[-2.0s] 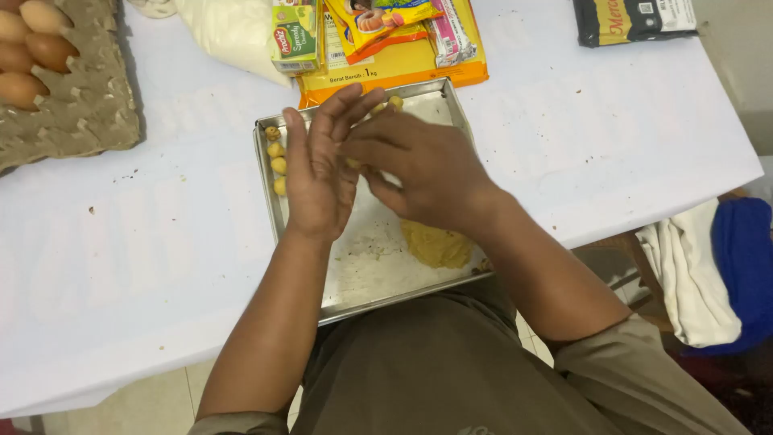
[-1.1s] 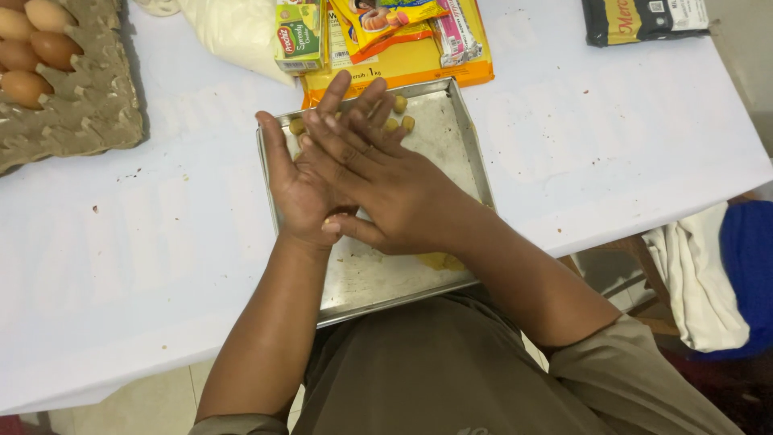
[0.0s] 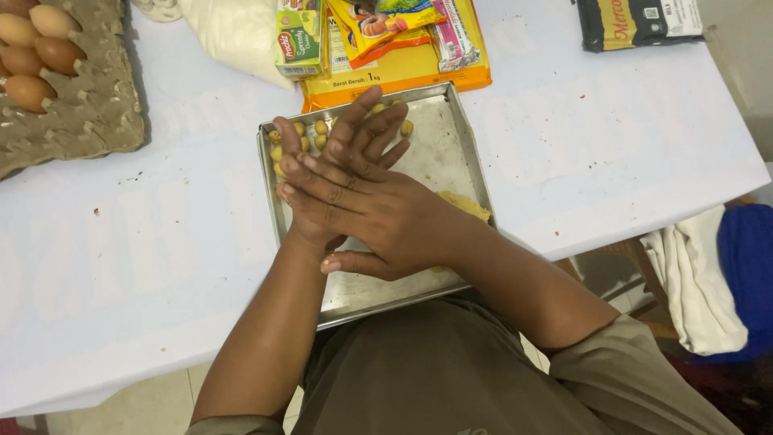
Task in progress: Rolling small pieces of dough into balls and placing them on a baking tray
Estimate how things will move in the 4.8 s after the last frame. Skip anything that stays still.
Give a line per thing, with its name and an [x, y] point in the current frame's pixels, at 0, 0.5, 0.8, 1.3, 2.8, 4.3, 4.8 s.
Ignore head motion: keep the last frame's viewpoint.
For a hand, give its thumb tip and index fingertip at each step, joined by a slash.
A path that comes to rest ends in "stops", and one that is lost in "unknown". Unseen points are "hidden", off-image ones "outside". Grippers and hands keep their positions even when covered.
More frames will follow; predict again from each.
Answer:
small yellow dough ball: hidden hidden hidden [371, 144] [377, 125] [382, 129] [385, 124]
left hand: [279, 121]/[377, 90] [359, 191]/[374, 122] [370, 148]/[420, 142] [390, 143]/[398, 134] [365, 126]/[368, 119] [367, 132]/[356, 117] [357, 131]/[356, 115]
right hand: [323, 268]/[287, 194] [330, 223]/[300, 146] [366, 158]/[366, 63] [409, 117]/[392, 54] [376, 135]/[375, 109] [380, 143]/[376, 109] [380, 137]/[382, 105]

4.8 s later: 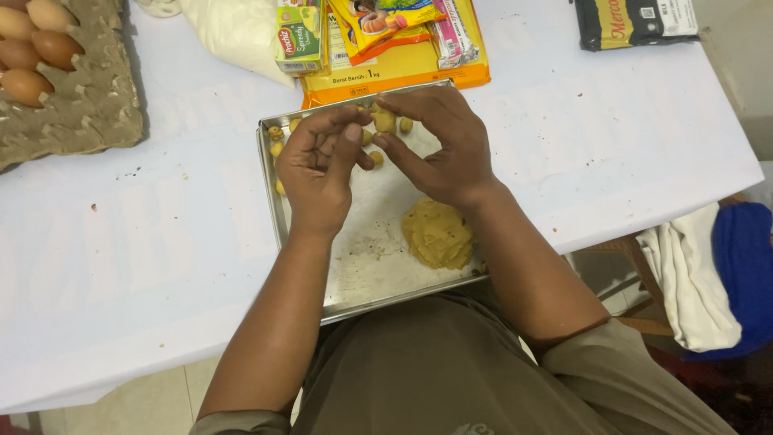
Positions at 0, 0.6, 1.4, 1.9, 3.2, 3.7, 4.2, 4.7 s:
small yellow dough ball: [384, 121] [367, 144] [330, 163] [310, 174] [418, 131] [391, 161] stops
left hand: [355, 128]/[355, 111] [324, 129]/[338, 99] [207, 138]/[276, 64] [184, 155]/[238, 73] [182, 159]/[248, 79] [187, 159]/[257, 83] [181, 162]/[246, 90] [184, 164]/[250, 94]
right hand: [379, 133]/[380, 101] [359, 153]/[361, 126] [308, 245]/[287, 181] [322, 218]/[308, 169] [427, 138]/[419, 124] [407, 159]/[390, 140] [408, 164]/[393, 155] [419, 180]/[413, 179]

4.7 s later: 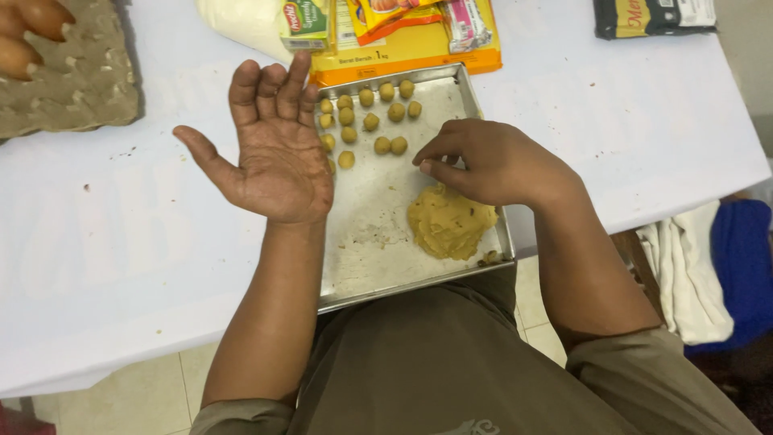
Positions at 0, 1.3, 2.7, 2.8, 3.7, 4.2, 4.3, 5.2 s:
small yellow dough ball: hidden hidden [491, 202] [498, 199] [328, 149] [326, 181] [332, 176] [320, 148]
left hand: [183, 141]/[254, 67] [187, 137]/[262, 68] [191, 137]/[270, 72] [194, 136]/[270, 73] [234, 100]/[316, 48] [235, 97]/[312, 67] [230, 101]/[308, 66] [213, 109]/[294, 41]
right hand: [427, 166]/[419, 165] [476, 221]/[464, 181] [492, 219]/[480, 198] [498, 215]/[485, 200] [338, 161]/[320, 126] [327, 180]/[311, 163] [330, 186]/[324, 160] [359, 168]/[318, 170]

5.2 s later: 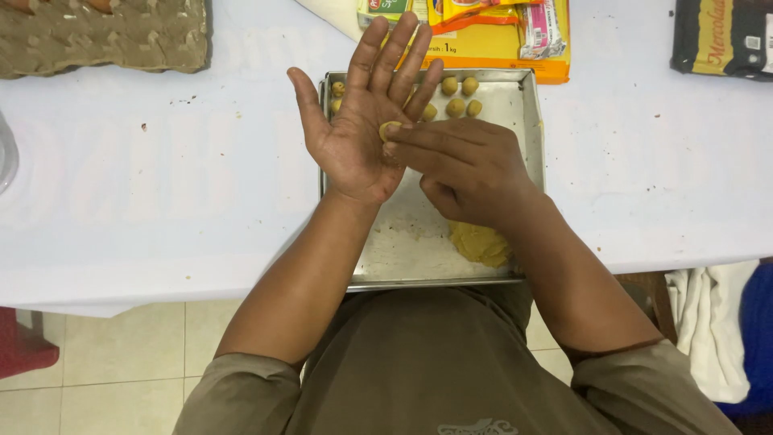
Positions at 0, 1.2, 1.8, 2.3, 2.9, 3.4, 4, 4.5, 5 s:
small yellow dough ball: [390, 130] [394, 137] [371, 135] [416, 112] [475, 80] [485, 106] [398, 176] [342, 170] [342, 170]
left hand: [293, 74]/[384, 21] [322, 57]/[395, 42] [263, 84]/[340, 19] [290, 70]/[381, 15] [267, 83]/[350, 18] [227, 80]/[287, 31] [241, 83]/[278, 65] [285, 78]/[303, 71] [351, 175]/[358, 106]
right hand: [428, 157]/[388, 151] [417, 132]/[437, 146] [394, 183]/[371, 141] [381, 211]/[357, 146] [472, 79]/[487, 72] [488, 113]/[485, 93] [402, 186]/[389, 166] [446, 155]/[420, 122] [534, 132]/[520, 106]

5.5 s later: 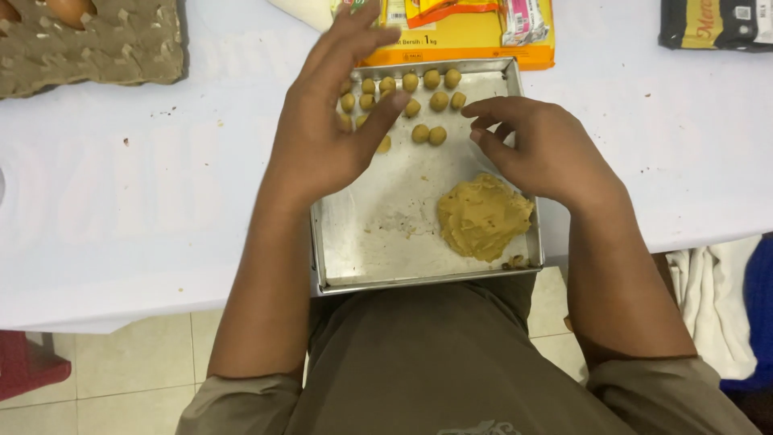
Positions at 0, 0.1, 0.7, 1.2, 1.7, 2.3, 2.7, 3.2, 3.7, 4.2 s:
small yellow dough ball: hidden hidden hidden [513, 184] [410, 114] [401, 116] [395, 117] [389, 118] [392, 134] [420, 98]
left hand: [404, 91]/[396, 32] [412, 76]/[410, 26] [424, 97]/[423, 87] [411, 96]/[411, 90] [374, 38]/[434, 52] [392, 58]/[436, 102] [436, 89]/[412, 146] [394, 71]/[400, 54] [323, 51]/[402, 32] [361, 57]/[409, 30]
right hand: [478, 135]/[464, 115] [475, 141]/[464, 128] [503, 223]/[493, 173] [512, 193]/[509, 188] [414, 129]/[404, 100] [412, 123]/[422, 106] [443, 120]/[470, 46] [436, 122]/[417, 88] [402, 131]/[391, 120] [435, 110]/[420, 88]

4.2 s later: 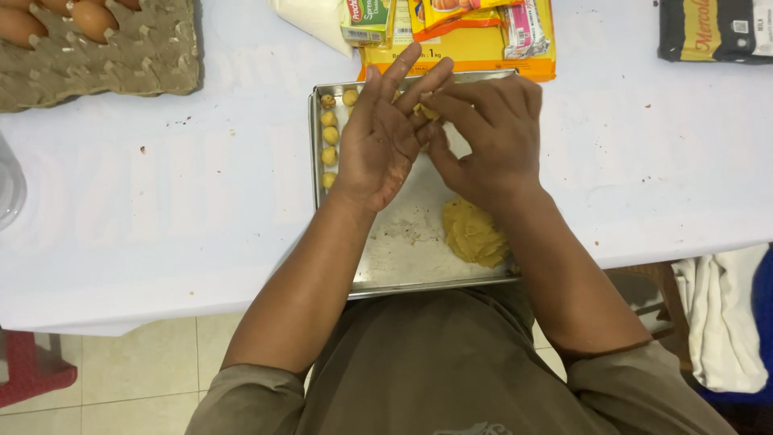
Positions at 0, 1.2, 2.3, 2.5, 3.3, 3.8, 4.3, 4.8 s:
left hand: [371, 72]/[416, 46] [331, 74]/[408, 39] [315, 73]/[402, 34] [298, 80]/[394, 26] [311, 75]/[397, 31] [317, 74]/[404, 37] [301, 69]/[392, 26] [379, 87]/[472, 77]
right hand: [441, 121]/[427, 101] [390, 163]/[391, 92] [370, 240]/[343, 165] [380, 174]/[380, 100] [371, 221]/[350, 146] [374, 215]/[357, 147] [373, 221]/[353, 156] [380, 222]/[361, 135]

